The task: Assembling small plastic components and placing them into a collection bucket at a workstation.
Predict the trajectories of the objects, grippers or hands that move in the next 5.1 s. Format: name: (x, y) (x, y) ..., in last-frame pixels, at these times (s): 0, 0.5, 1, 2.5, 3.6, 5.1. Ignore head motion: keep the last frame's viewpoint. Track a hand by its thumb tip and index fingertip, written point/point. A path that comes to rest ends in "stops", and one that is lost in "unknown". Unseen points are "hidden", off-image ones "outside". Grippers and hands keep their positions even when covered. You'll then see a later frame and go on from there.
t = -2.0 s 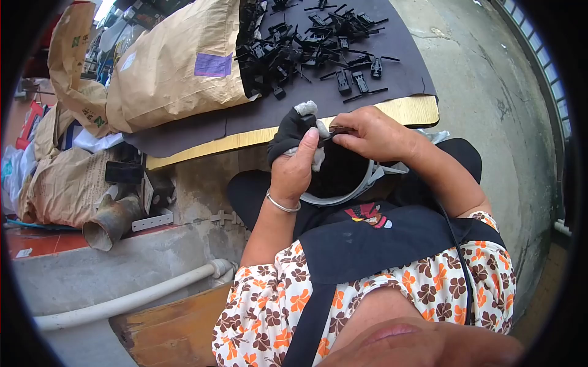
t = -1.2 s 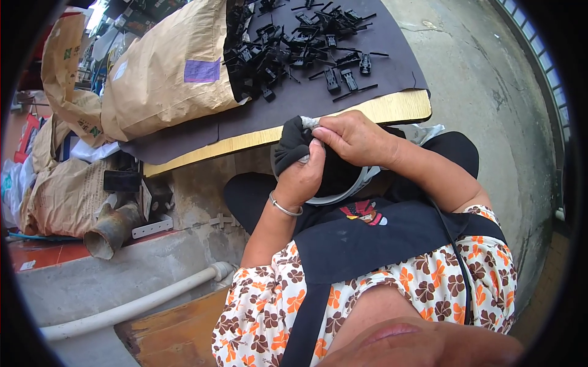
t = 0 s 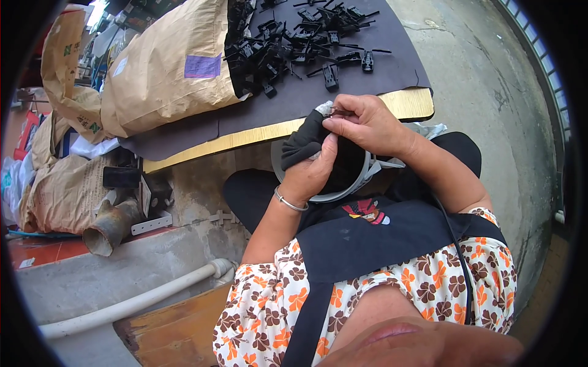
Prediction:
bunch of thin metal wire springs: (341, 114) (340, 118) (339, 121) (362, 106) hidden (335, 123)
black plastic clip with thin rods: (323, 119) (311, 121) (300, 123) hidden hidden hidden
black plastic clip with thin rods: (367, 61) (367, 61) (367, 61) (344, 110) (320, 125) (315, 125)
left hand: (336, 136)/(331, 111) (326, 132)/(323, 110) (301, 123)/(296, 102) (300, 118)/(286, 96) (327, 135)/(324, 115) (315, 134)/(325, 131)
right hand: (327, 122)/(337, 121) (325, 125)/(331, 128) (340, 133)/(336, 124) (358, 115)/(358, 102) (329, 126)/(338, 128) (333, 127)/(335, 123)

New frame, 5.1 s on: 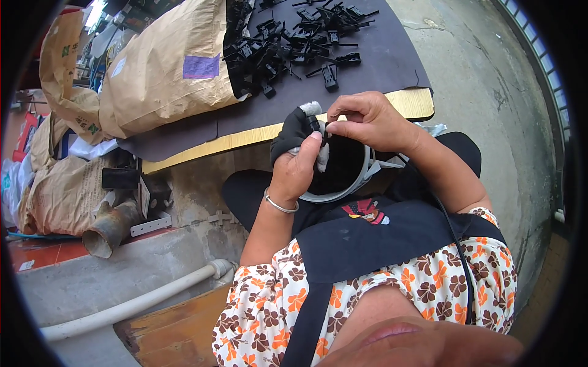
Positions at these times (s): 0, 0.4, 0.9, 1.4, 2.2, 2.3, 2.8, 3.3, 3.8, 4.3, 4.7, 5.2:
bunch of thin metal wire springs: (334, 123) (335, 113) (336, 102) (336, 90) (324, 116) (326, 117) (334, 125) (334, 118) hidden hidden hidden (347, 130)
black plastic clip with thin rods: (330, 77) (330, 77) (332, 75) (308, 107) (315, 120) (315, 122) (300, 120) (316, 127) (311, 127) hidden hidden hidden
black plastic clip with thin rods: (348, 59) (348, 59) (348, 59) (348, 59) (348, 59) (348, 59) (348, 59) (348, 59) (348, 59) (348, 59) (348, 75) (314, 115)
left hand: (314, 135)/(324, 131) (322, 135)/(326, 127) (308, 141)/(303, 120) (312, 118)/(297, 96) (322, 126)/(318, 105) (323, 127)/(319, 106) (309, 127)/(303, 106) (324, 136)/(329, 125) (321, 134)/(323, 124) (308, 133)/(309, 130) (300, 120)/(297, 105) (320, 123)/(314, 100)
right hand: (332, 127)/(335, 123) (327, 128)/(333, 130) (334, 89)/(342, 85) (335, 100)/(345, 102) (324, 122)/(336, 125) (322, 122)/(332, 126) (330, 122)/(329, 119) (326, 131)/(331, 128) (324, 127)/(334, 130) (328, 120)/(342, 123) (355, 80)/(360, 68) (338, 137)/(331, 118)

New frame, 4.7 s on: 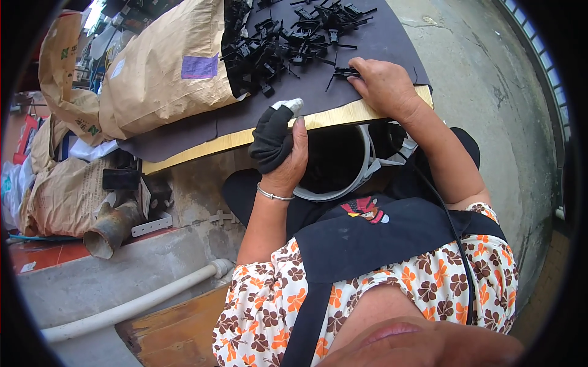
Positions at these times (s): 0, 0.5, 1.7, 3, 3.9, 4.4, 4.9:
bunch of thin metal wire springs: hidden (346, 128) (338, 125) (336, 68) (328, 109) (331, 114) (333, 119)
black plastic clip with thin rods: (346, 72) (313, 114) (301, 117) hidden hidden hidden hidden
black plastic clip with thin rods: hidden hidden hidden hidden (312, 117) (303, 116) (294, 115)
left hand: (300, 119)/(296, 104) (319, 121)/(313, 98) (305, 122)/(309, 105) (306, 133)/(301, 116) (320, 126)/(316, 107) (318, 130)/(318, 109) (297, 122)/(297, 102)
right hand: (354, 78)/(359, 66) (337, 135)/(330, 116) (338, 132)/(334, 125) (335, 68)/(338, 64) (322, 117)/(334, 117) (320, 125)/(327, 127) (334, 127)/(331, 120)

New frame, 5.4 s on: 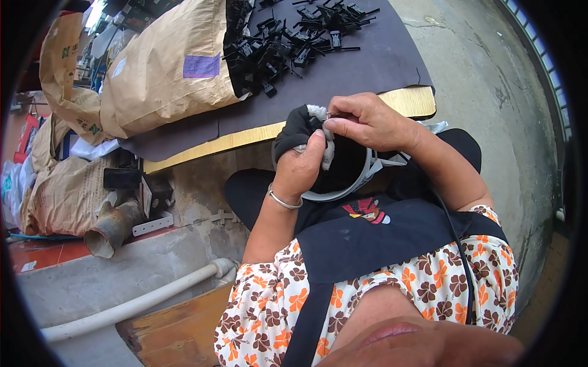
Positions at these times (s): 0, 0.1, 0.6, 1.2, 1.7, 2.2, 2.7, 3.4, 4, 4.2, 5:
bunch of thin metal wire springs: (334, 116) (334, 114) (334, 108) (333, 101) hidden hidden hidden (335, 147) (339, 118) (332, 113) (338, 122)
black plastic clip with thin rods: hidden hidden hidden hidden hidden (326, 83) (339, 107) (325, 112) (318, 119) (315, 121) (306, 123)
left hand: (320, 133)/(324, 118) (321, 134)/(325, 119) (322, 140)/(318, 127) (288, 73)/(285, 55) (318, 97)/(321, 76) (291, 107)/(289, 91) (339, 128)/(344, 105) (322, 114)/(326, 100) (325, 130)/(320, 100) (322, 131)/(318, 104) (318, 127)/(321, 118)
right hand: (328, 123)/(336, 122) (326, 125)/(335, 125) (320, 128)/(330, 135) (333, 107)/(348, 111) (340, 93)/(334, 72) (350, 86)/(345, 73) (348, 87)/(350, 82) (336, 143)/(329, 130) (336, 123)/(340, 118) (331, 119)/(336, 115) (335, 128)/(329, 119)

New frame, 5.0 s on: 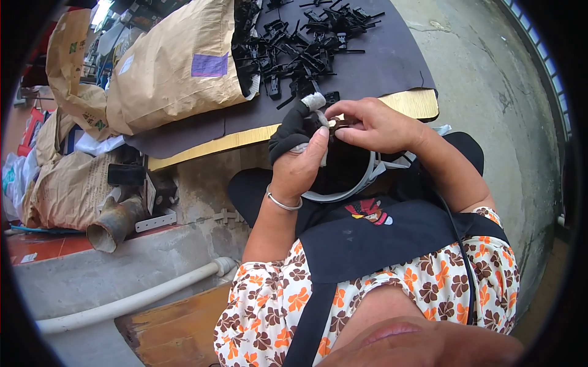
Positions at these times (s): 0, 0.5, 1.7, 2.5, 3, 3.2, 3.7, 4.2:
bunch of thin metal wire springs: (343, 123) (339, 125) hidden (342, 111) (342, 115) (342, 117) (341, 122) hidden
black plastic clip with thin rods: (331, 97) (331, 97) (330, 105) (326, 123) (321, 123) (319, 122) (314, 122) hidden
left hand: (324, 127)/(327, 118) (324, 136)/(328, 108) (312, 131)/(311, 115) (337, 133)/(333, 112) (329, 129)/(326, 108) (328, 133)/(323, 110) (313, 125)/(313, 108) (324, 134)/(326, 120)
right hand: (340, 128)/(334, 120) (338, 133)/(333, 122) (338, 111)/(340, 94) (330, 117)/(343, 119) (330, 123)/(336, 126) (326, 126)/(333, 127) (339, 129)/(337, 119) (329, 131)/(337, 132)

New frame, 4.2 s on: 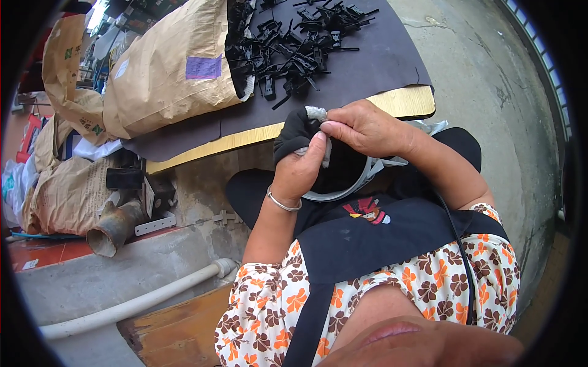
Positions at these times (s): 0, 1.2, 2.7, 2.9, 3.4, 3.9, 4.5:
bunch of thin metal wire springs: hidden hidden hidden hidden (326, 124) (329, 118) (330, 101)
black plastic clip with thin rods: hidden (307, 94) (323, 178) (328, 180) (308, 175) (323, 185) hidden
black plastic clip with thin rods: hidden hidden (308, 127) (310, 130) (293, 122) (310, 133) hidden
left hand: (320, 134)/(322, 119) (315, 112)/(317, 105) (315, 136)/(311, 114) (317, 135)/(311, 112) (299, 131)/(297, 112) (321, 139)/(325, 128) (314, 137)/(317, 128)
right hand: (325, 131)/(333, 131) (335, 100)/(331, 91) (319, 124)/(328, 126) (318, 127)/(326, 129) (323, 130)/(323, 124) (323, 132)/(322, 125) (315, 131)/(326, 134)

